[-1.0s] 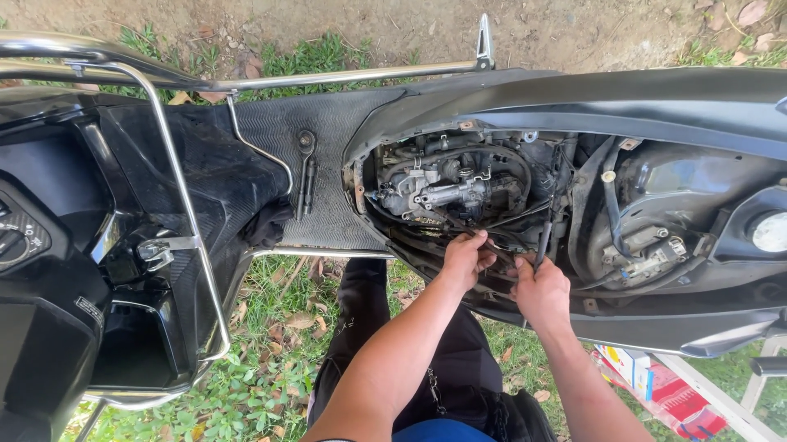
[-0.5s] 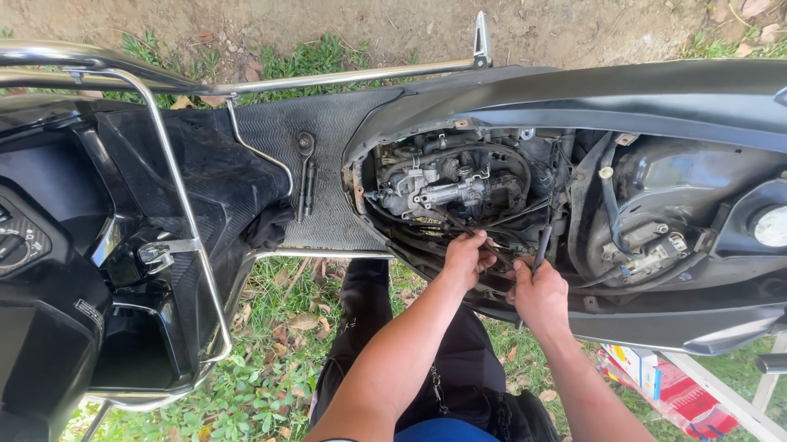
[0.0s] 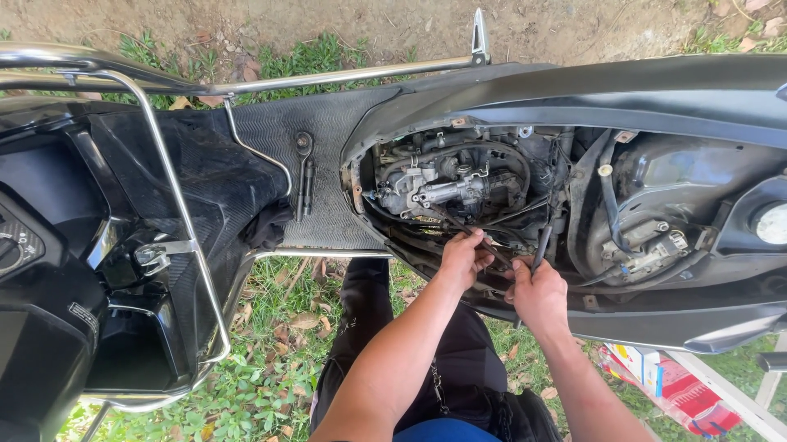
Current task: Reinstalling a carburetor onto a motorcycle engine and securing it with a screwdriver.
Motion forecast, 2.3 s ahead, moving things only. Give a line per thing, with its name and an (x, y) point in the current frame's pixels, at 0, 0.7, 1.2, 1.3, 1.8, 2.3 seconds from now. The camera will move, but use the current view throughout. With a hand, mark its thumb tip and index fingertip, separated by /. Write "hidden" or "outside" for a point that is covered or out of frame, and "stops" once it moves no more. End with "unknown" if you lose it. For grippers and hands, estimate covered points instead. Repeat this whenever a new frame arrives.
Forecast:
black rubber hose: (539, 255) (536, 255) (519, 285) (519, 286) (517, 281) (516, 277)
left hand: (481, 229)/(480, 231) (480, 222)/(456, 227) (571, 242)/(561, 240) (571, 244)/(560, 234) (565, 248)/(559, 239) (597, 230)/(564, 240)
right hand: (520, 265)/(512, 269) (514, 249)/(507, 242) (526, 253)/(512, 244) (527, 254)/(513, 246) (520, 247)/(506, 251) (541, 244)/(523, 260)

